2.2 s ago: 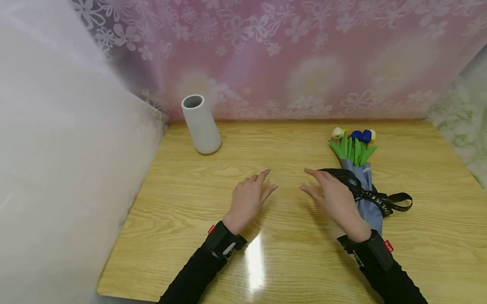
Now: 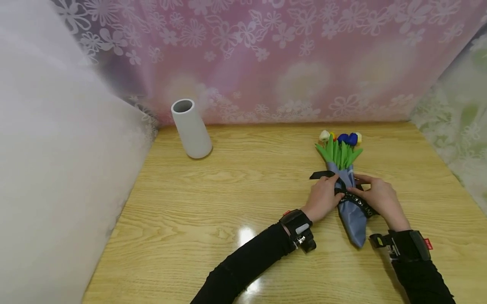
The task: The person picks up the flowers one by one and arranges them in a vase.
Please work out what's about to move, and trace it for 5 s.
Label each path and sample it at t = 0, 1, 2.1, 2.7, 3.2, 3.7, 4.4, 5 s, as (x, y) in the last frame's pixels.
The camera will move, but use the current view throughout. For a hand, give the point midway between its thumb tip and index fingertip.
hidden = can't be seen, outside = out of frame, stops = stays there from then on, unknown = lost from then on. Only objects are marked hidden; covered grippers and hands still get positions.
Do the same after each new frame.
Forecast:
tulip bouquet wrapped in blue cloth: (345, 181) (314, 178) (273, 175) (265, 174) (263, 173) stops
black ribbon with white lettering: (346, 193) (316, 189) (275, 186) (267, 186) stops
left hand: (344, 183) (313, 179) (272, 176) (265, 176) (263, 175) (263, 160) (263, 172) (251, 169)
right hand: (353, 181) (321, 177) (282, 174) (273, 173) (273, 170) (279, 177) (280, 195) (283, 196)

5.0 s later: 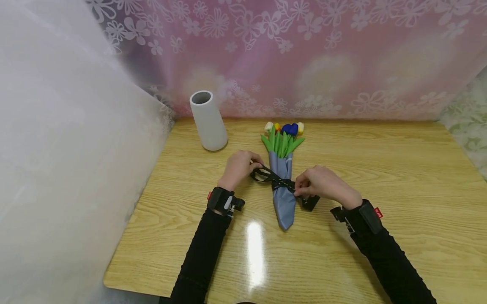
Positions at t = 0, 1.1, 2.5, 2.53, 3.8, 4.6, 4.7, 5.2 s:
left hand: (267, 165) (253, 165) (276, 172) (275, 172) (262, 170) (273, 169) stops
right hand: (299, 194) (318, 191) (293, 186) (293, 187) (326, 186) (290, 185) (289, 185) (292, 188)

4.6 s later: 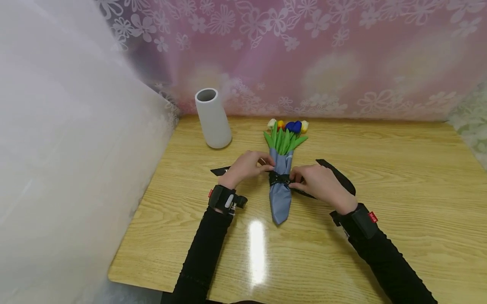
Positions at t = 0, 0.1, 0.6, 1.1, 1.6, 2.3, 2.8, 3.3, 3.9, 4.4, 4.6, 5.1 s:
black ribbon with white lettering: (280, 178) (280, 178) (278, 177) (278, 176) (281, 178) (282, 178) (288, 179) (290, 180) (290, 181) (286, 179) stops
left hand: (278, 168) (279, 168) (276, 168) (272, 168) (255, 165) (274, 170) (252, 162) (288, 176) (288, 178) (270, 174) (279, 170) (269, 169)
right hand: (295, 184) (293, 184) (296, 187) (306, 186) (327, 184) (299, 175) (304, 175) (296, 176) (297, 178) (306, 181) (303, 174) (307, 180)

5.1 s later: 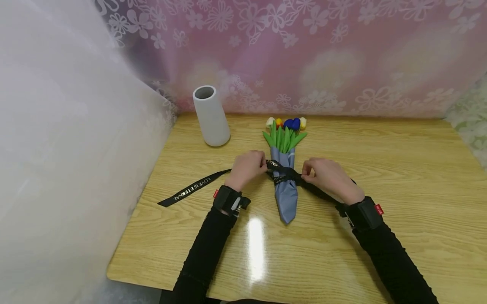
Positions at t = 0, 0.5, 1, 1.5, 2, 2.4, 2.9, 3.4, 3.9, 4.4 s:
left hand: (268, 167) (290, 161) (264, 157) (290, 161) (293, 167) (289, 165) (240, 171) (282, 156) (270, 161) (231, 165)
right hand: (306, 178) (297, 175) (305, 178) (293, 175) (295, 181) (294, 180) (327, 179) (293, 173) (314, 176) (344, 176)

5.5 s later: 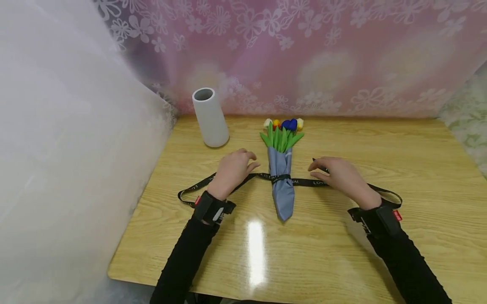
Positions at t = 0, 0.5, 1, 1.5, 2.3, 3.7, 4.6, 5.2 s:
black ribbon with white lettering: (281, 178) (285, 179) (284, 178) (284, 175) (288, 177) (275, 166) (265, 174) (268, 175)
left hand: (261, 165) (291, 179) (291, 178) (284, 172) (298, 161) (256, 152) (186, 154) (268, 172)
right hand: (313, 173) (294, 180) (294, 177) (288, 173) (304, 169) (294, 167) (284, 174) (272, 173)

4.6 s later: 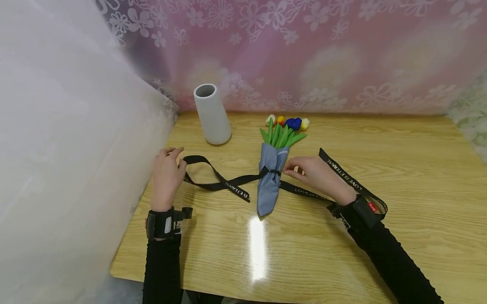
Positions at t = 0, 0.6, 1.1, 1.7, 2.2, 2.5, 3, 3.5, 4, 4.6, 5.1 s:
black ribbon with white lettering: (268, 173) (271, 174) (274, 172) (283, 169) (279, 165) (281, 163) (284, 159) (285, 163) (287, 163) (301, 172) (306, 184)
left hand: (188, 152) (271, 170) (265, 173) (289, 161) (278, 170) (281, 158) (284, 159) (292, 146) (286, 159) (302, 159) (299, 176)
right hand: (287, 173) (275, 172) (287, 170) (282, 166) (292, 155) (286, 162) (291, 149) (293, 163) (296, 143) (333, 149) (397, 177)

